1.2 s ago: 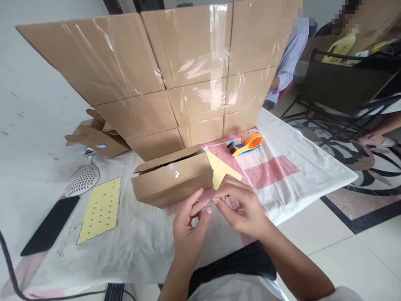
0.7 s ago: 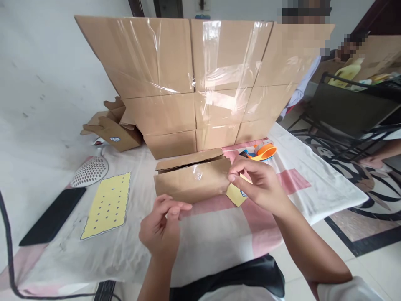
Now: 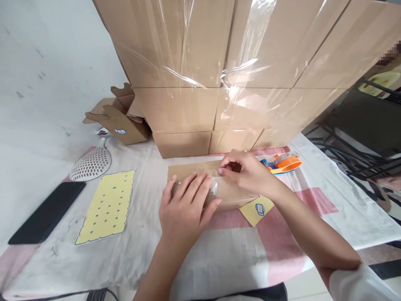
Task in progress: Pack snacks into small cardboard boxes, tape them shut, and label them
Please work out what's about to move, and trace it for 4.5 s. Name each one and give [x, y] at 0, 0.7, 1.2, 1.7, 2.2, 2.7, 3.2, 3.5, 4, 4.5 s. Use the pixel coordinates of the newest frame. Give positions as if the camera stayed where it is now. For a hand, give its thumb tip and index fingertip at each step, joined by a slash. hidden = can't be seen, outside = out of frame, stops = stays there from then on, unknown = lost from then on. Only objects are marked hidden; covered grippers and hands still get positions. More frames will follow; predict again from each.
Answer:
small cardboard box: [210, 184] [211, 183] [208, 182] [207, 184] [175, 181] stops
plain yellow label backing sheet: [257, 208] [257, 208] [257, 208] [257, 208] [257, 208] [244, 181] [244, 177] [245, 180] [242, 176] [242, 177]
left hand: [217, 194]/[212, 178] [220, 202]/[218, 187] [226, 203]/[223, 184] [232, 206]/[229, 186] [205, 209]/[215, 201] [255, 212]/[249, 188] [253, 199]/[252, 193] [255, 206]/[252, 196] [252, 197]/[254, 191] [254, 201]/[256, 194]
right hand: [220, 169]/[223, 174] [218, 170]/[227, 154] [214, 170]/[216, 161] [230, 153]/[225, 154] [262, 195]/[262, 189] [260, 196]/[258, 185] [262, 189]/[260, 182] [267, 184]/[263, 182] [266, 186]/[263, 183] [259, 191]/[259, 182]

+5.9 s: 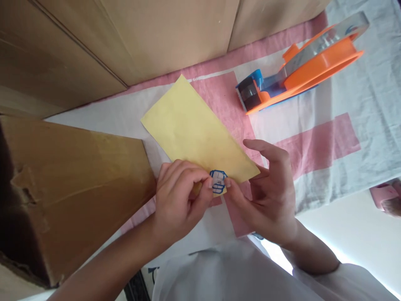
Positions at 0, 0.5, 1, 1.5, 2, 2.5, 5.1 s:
small cardboard box: [56, 196] [56, 196] [56, 196] [56, 196] outside outside outside
plain yellow label backing sheet: [197, 135] [203, 127] [206, 138] stops
small blue-edged white label: [217, 181] [192, 165] [227, 208] [168, 196] [124, 174] [121, 172] hidden
left hand: [211, 178]/[210, 185] [185, 163]/[190, 174] [225, 216]/[220, 213] unknown
right hand: [224, 187]/[244, 145] [235, 162]/[244, 137] [225, 209]/[234, 218] [182, 187]/[176, 204] [128, 168]/[135, 178] [135, 175]/[130, 160] [327, 39]/[321, 31]

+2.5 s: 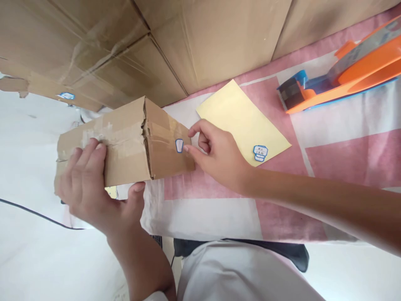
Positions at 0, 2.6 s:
small cardboard box: [125, 146] outside
left hand: [144, 183]/[104, 145] [103, 191]/[97, 181]
right hand: [187, 149]/[185, 139] outside

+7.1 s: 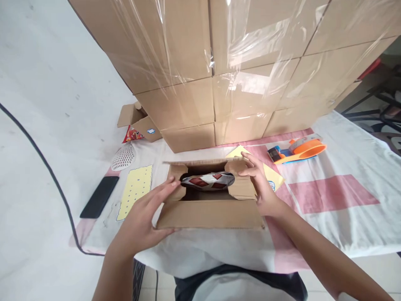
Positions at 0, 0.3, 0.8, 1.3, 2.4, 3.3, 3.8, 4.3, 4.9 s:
small cardboard box with torn flaps: [210, 194] [213, 180] [212, 183] [211, 188] [205, 191] stops
orange and blue tape dispenser: [298, 150] [298, 150] [298, 150] [298, 150] [314, 152] [324, 161] [310, 165] [317, 152] [287, 147]
strip of clear tape: hidden hidden hidden hidden hidden [303, 185] [325, 179] [316, 188] [317, 177]
left hand: [182, 215]/[178, 181] [181, 183]/[182, 171] [211, 200]/[209, 182] [209, 204]/[210, 185] [304, 171]/[303, 172] [309, 183]/[301, 190] [335, 177]/[329, 186] [320, 190]/[315, 202] [318, 182]/[317, 185]
right hand: [233, 203]/[240, 172] [234, 204]/[239, 166] [238, 206]/[241, 165] [246, 209]/[252, 165] [325, 160]/[311, 167] [345, 145]/[325, 157] [309, 153]/[312, 164] [337, 143]/[316, 150] [327, 175]/[318, 178]

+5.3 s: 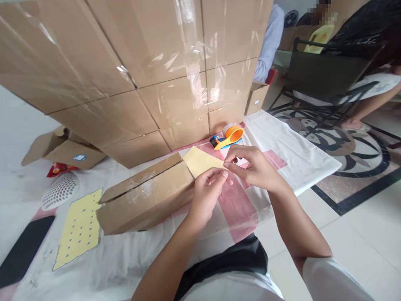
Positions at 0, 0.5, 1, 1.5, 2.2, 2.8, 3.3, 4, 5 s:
strip of clear tape: [225, 168] [171, 178] [119, 194] [142, 184] [140, 184] hidden hidden hidden hidden
left hand: [228, 170]/[228, 178] [167, 219]/[160, 223] [146, 209]/[138, 196] [146, 208]/[140, 197] [152, 204]/[138, 193] [152, 207]/[135, 193] [215, 203]/[218, 204] [215, 195]/[218, 193] [217, 197]/[219, 193]
right hand: [224, 165]/[228, 171] [172, 179]/[179, 183] [110, 192]/[129, 191] [144, 182]/[145, 183] [146, 186]/[147, 180] [217, 176]/[219, 161] [217, 178]/[216, 175] [217, 176]/[215, 178] [216, 178]/[210, 180]

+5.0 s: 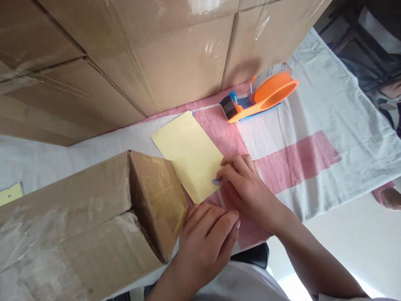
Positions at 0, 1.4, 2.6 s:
small blue-edged white label with writing: [217, 181] [224, 205] [238, 203]
left hand: [232, 221]/[238, 218] [217, 209]/[223, 205] [228, 217]/[237, 221]
right hand: [229, 179]/[219, 182] [228, 204]/[228, 211] [240, 192]/[243, 203]

